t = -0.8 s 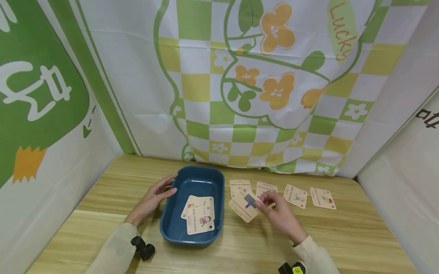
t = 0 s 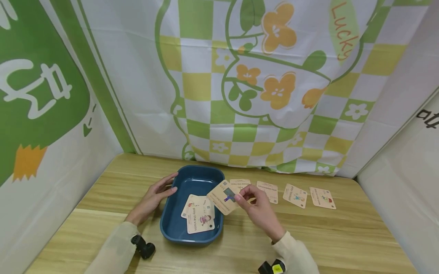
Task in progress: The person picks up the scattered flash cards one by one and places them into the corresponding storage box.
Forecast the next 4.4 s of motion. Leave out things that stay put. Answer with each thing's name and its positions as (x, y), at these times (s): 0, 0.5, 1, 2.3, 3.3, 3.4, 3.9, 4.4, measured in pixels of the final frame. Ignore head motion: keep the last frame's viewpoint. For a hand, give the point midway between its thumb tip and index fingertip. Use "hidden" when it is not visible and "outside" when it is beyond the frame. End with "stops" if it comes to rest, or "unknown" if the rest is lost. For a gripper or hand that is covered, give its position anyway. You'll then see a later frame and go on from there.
flash card with blackboard picture: (224, 197) (217, 203) (199, 222) stops
right hand: (231, 196) (222, 201) (215, 206) (261, 205) (314, 204) (315, 204) (319, 204) (321, 207)

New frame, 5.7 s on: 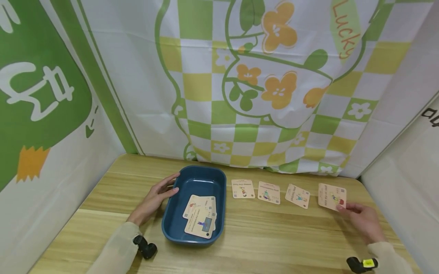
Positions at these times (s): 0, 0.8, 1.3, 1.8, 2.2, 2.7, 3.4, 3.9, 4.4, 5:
flash card with red flowerpot picture: (332, 197) (305, 193) (280, 194) (254, 192) (235, 194) (226, 199) (219, 209) (201, 223) stops
right hand: (331, 203) (302, 200) (278, 202) (254, 201) (238, 202) (229, 204) (222, 209) (223, 210) (244, 204) (277, 200)

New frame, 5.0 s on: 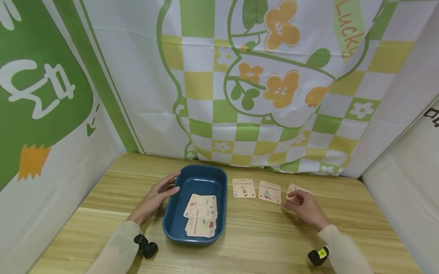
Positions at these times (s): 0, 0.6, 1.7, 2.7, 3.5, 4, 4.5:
play football flash card: (296, 191) (296, 191) (298, 195) (300, 199) (298, 204) stops
right hand: (278, 199) (296, 195) (297, 196) (300, 201) (304, 202) (300, 202) (296, 205)

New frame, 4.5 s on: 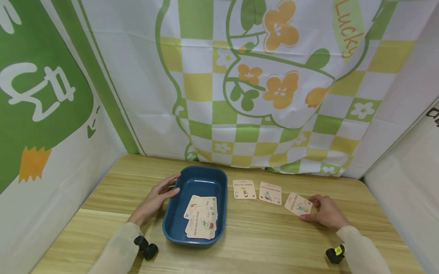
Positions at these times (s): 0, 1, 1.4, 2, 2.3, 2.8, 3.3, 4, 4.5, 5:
play football flash card: (298, 205) (302, 205) (302, 209) (302, 210) (298, 209) (279, 209) (253, 203) (224, 202) (214, 209) (203, 227)
right hand: (297, 206) (303, 203) (306, 204) (306, 206) (302, 206) (282, 203) (258, 199) (232, 199) (222, 207) (217, 212)

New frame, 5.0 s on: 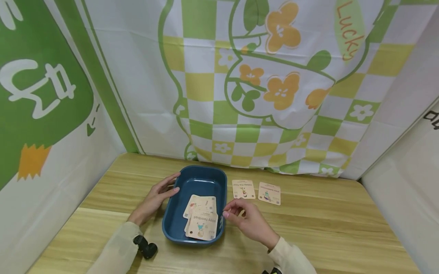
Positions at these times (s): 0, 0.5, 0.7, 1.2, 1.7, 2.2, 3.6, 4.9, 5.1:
play badminton flash card: (270, 193) (270, 193) (270, 193) (270, 193) (270, 193) (270, 193) (272, 195) (274, 204) (272, 203)
right hand: (217, 211) (225, 211) (230, 211) (248, 208) (260, 202) (265, 195) (269, 198) (278, 202) (276, 201)

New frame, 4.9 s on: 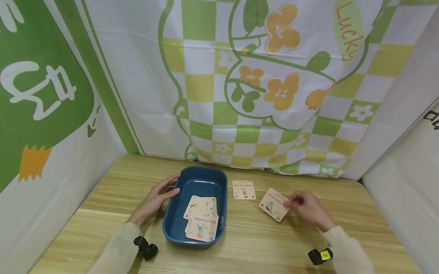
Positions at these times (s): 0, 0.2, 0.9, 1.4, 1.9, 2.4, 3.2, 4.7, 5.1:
play badminton flash card: (274, 205) (272, 203) (246, 199) (224, 198) (214, 208) (203, 225) stops
right hand: (278, 202) (276, 202) (252, 198) (232, 198) (222, 207) (219, 210) (236, 202) (242, 189) (246, 196)

